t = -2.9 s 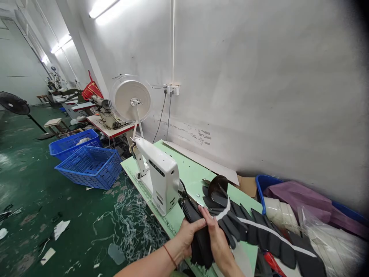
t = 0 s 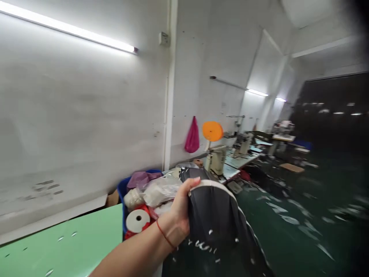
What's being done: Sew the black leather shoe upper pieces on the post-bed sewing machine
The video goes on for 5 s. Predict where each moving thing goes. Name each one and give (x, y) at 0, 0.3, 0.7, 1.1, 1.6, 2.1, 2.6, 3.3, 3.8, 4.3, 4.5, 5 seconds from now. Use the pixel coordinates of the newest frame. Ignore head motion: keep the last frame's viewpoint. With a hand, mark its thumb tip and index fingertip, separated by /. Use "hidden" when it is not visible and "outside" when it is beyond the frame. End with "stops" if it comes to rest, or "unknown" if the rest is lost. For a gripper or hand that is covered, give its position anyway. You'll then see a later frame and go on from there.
stack of black leather shoe pieces: (212, 215) (299, 273) (321, 232) (328, 205) outside outside outside outside outside outside outside outside
left hand: (198, 181)/(212, 195) (313, 265)/(297, 251) (332, 225)/(316, 219) (347, 197)/(332, 199) outside outside unknown

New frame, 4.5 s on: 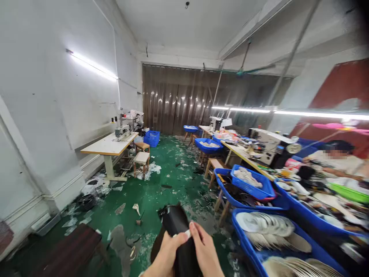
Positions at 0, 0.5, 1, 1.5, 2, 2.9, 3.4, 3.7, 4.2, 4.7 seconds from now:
stack of black leather shoe pieces: (180, 239) (172, 159) (183, 141) (194, 137) (201, 131) (216, 128) (225, 128) (231, 127) (236, 131) (237, 131)
left hand: (186, 232)/(183, 225) (175, 153)/(174, 156) (185, 137)/(184, 139) (195, 133)/(195, 135) (202, 129)/(203, 132) (216, 126)/(217, 129) (225, 127)/(227, 128) (231, 126)/(233, 128) (236, 128)/(239, 130) (237, 128)/(239, 131)
right hand: (191, 221)/(188, 220) (177, 154)/(178, 155) (188, 140)/(187, 143) (198, 135)/(197, 139) (203, 129)/(203, 132) (221, 126)/(220, 128) (227, 126)/(228, 129) unknown

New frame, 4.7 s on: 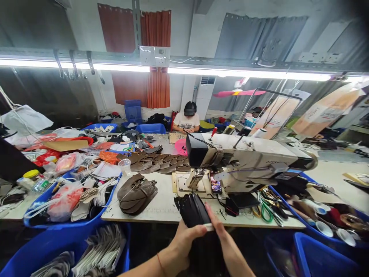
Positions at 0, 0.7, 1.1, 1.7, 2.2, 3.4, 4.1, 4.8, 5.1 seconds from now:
stack of black leather shoe pieces: (196, 222) (220, 244) (216, 243) (207, 246) (205, 241) (204, 234) (203, 233) (202, 234) (200, 235)
left hand: (207, 227)/(204, 210) (228, 259)/(224, 237) (223, 250)/(226, 237) (222, 255)/(212, 235) (210, 243)/(209, 227) (222, 245)/(212, 222) (214, 243)/(207, 221) (210, 241)/(207, 221) (213, 246)/(208, 222)
right hand: (217, 219)/(207, 204) (245, 239)/(232, 229) (220, 252)/(230, 225) (223, 241)/(216, 230) (208, 254)/(220, 225) (220, 233)/(215, 219) (210, 246)/(212, 220) (200, 250)/(216, 221) (212, 232)/(210, 220)

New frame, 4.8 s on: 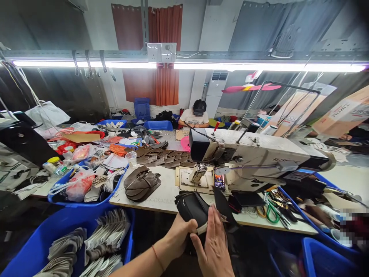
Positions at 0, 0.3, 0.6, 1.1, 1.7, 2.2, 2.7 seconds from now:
left hand: (201, 221)/(202, 208) (204, 227)/(203, 209) (198, 221)/(196, 210) (198, 222)/(195, 206) (202, 226)/(197, 207) (195, 221)/(201, 210) (212, 229)/(203, 209)
right hand: (193, 232)/(211, 208) (207, 218)/(207, 209) (220, 216)/(221, 211) (232, 217)/(229, 208) (206, 218)/(206, 210) (188, 245)/(205, 213) (209, 226)/(212, 211)

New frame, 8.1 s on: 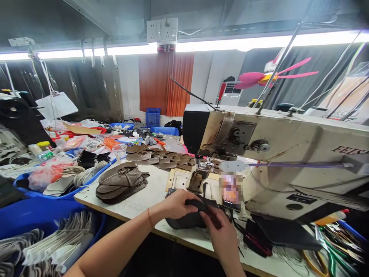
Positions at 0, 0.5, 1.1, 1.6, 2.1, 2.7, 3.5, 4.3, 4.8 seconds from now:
stack of black leather shoe pieces: (190, 218) (183, 206) stops
single black leather shoe piece: (203, 208) (193, 192) (193, 181) (193, 171) (193, 168) (192, 168) (193, 165) (192, 163) (167, 179)
left hand: (196, 209)/(202, 204) (191, 188)/(192, 179) (196, 173)/(195, 175) (198, 165)/(196, 167) (198, 162)/(198, 157) (197, 162)/(198, 157) (198, 166)/(198, 163) (194, 158)/(195, 155) (186, 191)/(184, 185)
right hand: (203, 213)/(204, 208) (199, 197)/(201, 199) (197, 186)/(199, 193) (198, 174)/(200, 179) (198, 172)/(198, 177) (197, 172)/(197, 177) (198, 169)/(196, 176) (206, 182)/(205, 189) (199, 204)/(198, 207)

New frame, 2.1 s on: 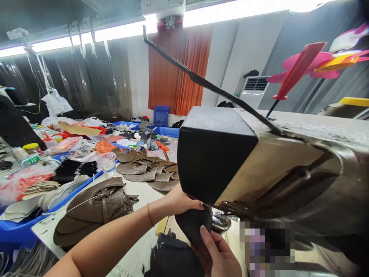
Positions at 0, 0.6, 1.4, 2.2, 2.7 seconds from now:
single black leather shoe piece: (195, 225) (194, 222) (195, 217) (194, 212) (153, 223)
left hand: (205, 210)/(206, 197) (203, 208)/(205, 195) (205, 219)/(205, 209) (199, 199)/(200, 189) (181, 255)/(180, 238)
right hand: (204, 228)/(204, 230) (202, 227)/(202, 230) (204, 224)/(201, 231) (219, 269)/(215, 274) outside

